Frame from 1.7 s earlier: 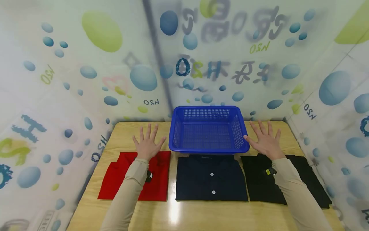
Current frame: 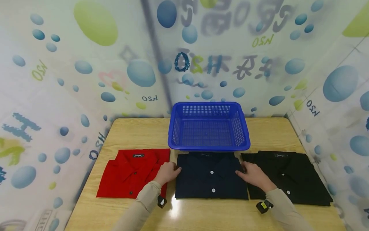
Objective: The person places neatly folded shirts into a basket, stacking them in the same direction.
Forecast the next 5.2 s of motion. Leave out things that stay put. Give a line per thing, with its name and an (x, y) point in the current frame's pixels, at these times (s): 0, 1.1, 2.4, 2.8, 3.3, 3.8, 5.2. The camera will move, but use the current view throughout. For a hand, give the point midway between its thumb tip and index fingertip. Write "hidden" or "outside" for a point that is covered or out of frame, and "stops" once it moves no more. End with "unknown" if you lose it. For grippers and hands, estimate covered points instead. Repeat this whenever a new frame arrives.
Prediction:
folded navy blue shirt: (212, 176) (211, 176) (210, 177) (210, 170) (211, 155) (213, 138) (208, 133)
left hand: (175, 171) (178, 169) (178, 169) (177, 163) (177, 149) (177, 135) (175, 135)
right hand: (236, 171) (233, 168) (235, 167) (235, 159) (236, 147) (237, 132) (229, 132)

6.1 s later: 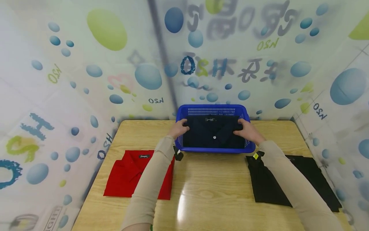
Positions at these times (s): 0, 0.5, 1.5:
left hand: (185, 123) (189, 124) (210, 135)
right hand: (233, 127) (233, 127) (244, 134)

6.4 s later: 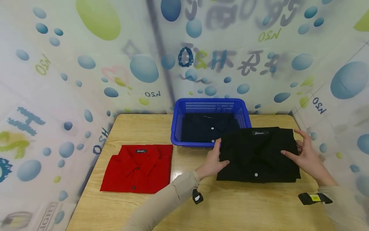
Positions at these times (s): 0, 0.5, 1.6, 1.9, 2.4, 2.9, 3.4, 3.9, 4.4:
folded black shirt: (259, 155) (236, 142) (215, 119) (212, 122) (212, 125) (211, 127) stops
left hand: (223, 150) (201, 136) (181, 115) (180, 119) (179, 122) (176, 120) (167, 125) (159, 133) (151, 144)
right hand: (287, 139) (263, 128) (242, 107) (239, 114) (237, 115) (240, 120) (231, 128) (220, 134) (206, 146)

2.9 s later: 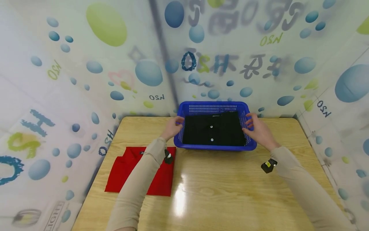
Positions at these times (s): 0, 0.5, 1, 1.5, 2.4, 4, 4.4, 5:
left hand: (179, 122) (171, 128) (163, 135) (155, 145) (115, 157) (120, 164) (122, 162) (122, 161)
right hand: (242, 122) (233, 131) (222, 137) (208, 149) (187, 170) (168, 170) (166, 168) (164, 163)

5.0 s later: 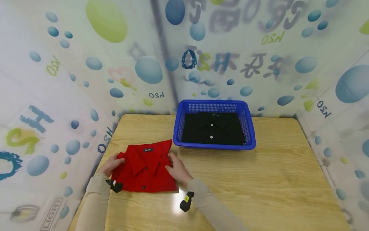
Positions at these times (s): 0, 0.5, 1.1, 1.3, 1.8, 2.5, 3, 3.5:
folded red shirt: (145, 167) (148, 159) (158, 151) (162, 149) (175, 143) (199, 137) (212, 130) hidden
left hand: (121, 159) (123, 153) (130, 146) (133, 144) (145, 139) (168, 132) (180, 124) unknown
right hand: (163, 161) (165, 154) (176, 147) (181, 145) (199, 138) (223, 131) (237, 124) unknown

